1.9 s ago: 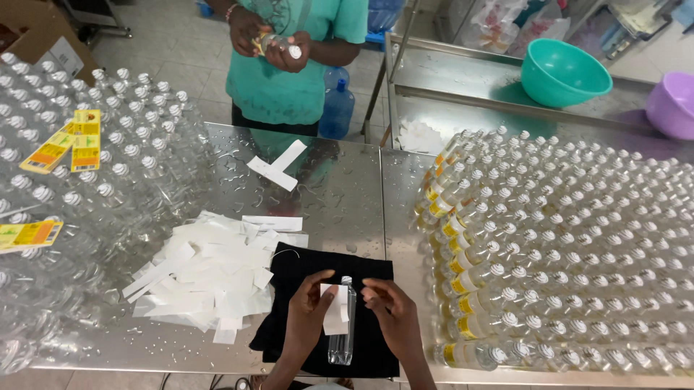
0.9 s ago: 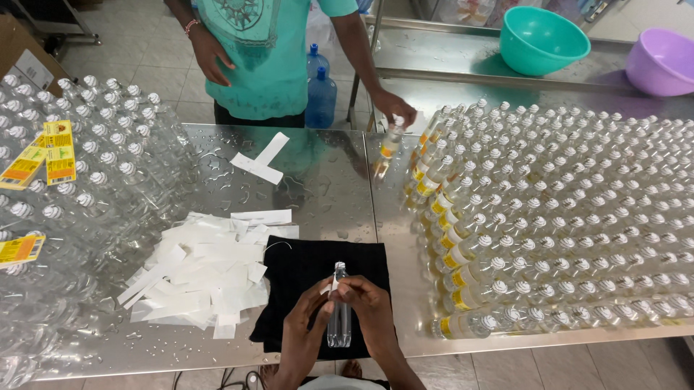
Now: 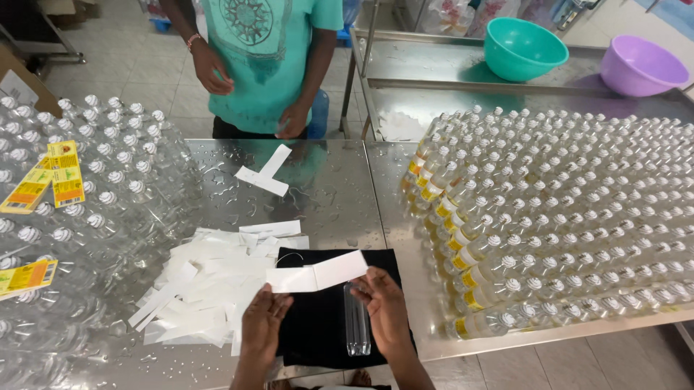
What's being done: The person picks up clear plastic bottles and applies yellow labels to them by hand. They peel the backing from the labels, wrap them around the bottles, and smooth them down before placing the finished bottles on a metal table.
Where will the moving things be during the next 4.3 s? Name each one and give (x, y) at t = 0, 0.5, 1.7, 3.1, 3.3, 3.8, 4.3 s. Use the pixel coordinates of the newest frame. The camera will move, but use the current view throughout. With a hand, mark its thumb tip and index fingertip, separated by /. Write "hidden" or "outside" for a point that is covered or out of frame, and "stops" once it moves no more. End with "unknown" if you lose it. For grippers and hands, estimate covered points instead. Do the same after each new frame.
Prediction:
yellow label with white back: (340, 269) (360, 269) (369, 301) (378, 296) (375, 298) (356, 279) (391, 273)
white backing paper strip: (291, 281) (232, 275) stops
thin white label trim: hidden hidden hidden hidden hidden (304, 284) (197, 287)
left hand: (267, 292)/(271, 287) (189, 298)/(190, 293) (365, 292)/(362, 285) (374, 291)/(375, 285) (371, 290)/(372, 287) (281, 284)/(288, 284) (199, 290)/(188, 286)
right hand: (370, 276)/(367, 275) (385, 271)/(381, 270) (386, 291)/(377, 287) (383, 288)/(379, 289) (379, 288)/(375, 288) (386, 280)/(382, 280) (412, 271)/(411, 269)

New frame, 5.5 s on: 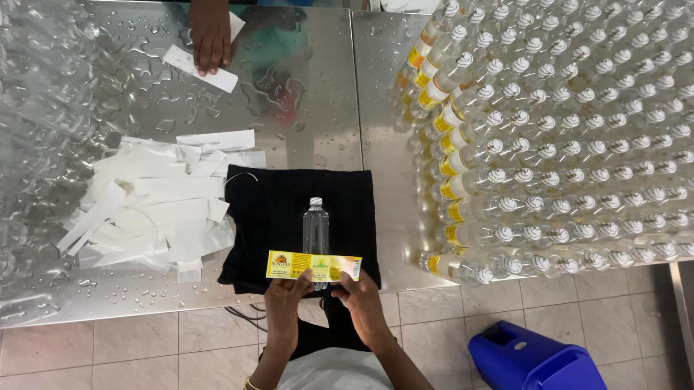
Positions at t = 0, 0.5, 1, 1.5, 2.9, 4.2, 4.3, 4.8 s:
clear plastic bottle: (316, 242) (316, 242) (316, 242) (316, 242) (303, 246) (308, 277) (302, 280) (350, 312)
yellow label with white back: (313, 266) (315, 267) (314, 268) (316, 267) (321, 274) (337, 311) (332, 312) (335, 329)
left hand: (309, 272)/(306, 268) (303, 273)/(303, 274) (304, 273)/(303, 270) (306, 274)/(305, 272) (295, 263)/(286, 231) (324, 283)/(297, 254) (319, 289)/(293, 261) (365, 321)/(345, 278)
right hand: (344, 275)/(336, 269) (339, 268)/(334, 267) (339, 268)/(334, 269) (341, 267)/(336, 267) (330, 287)/(352, 241) (325, 346)/(318, 290) (322, 351)/(314, 296) (362, 370)/(372, 276)

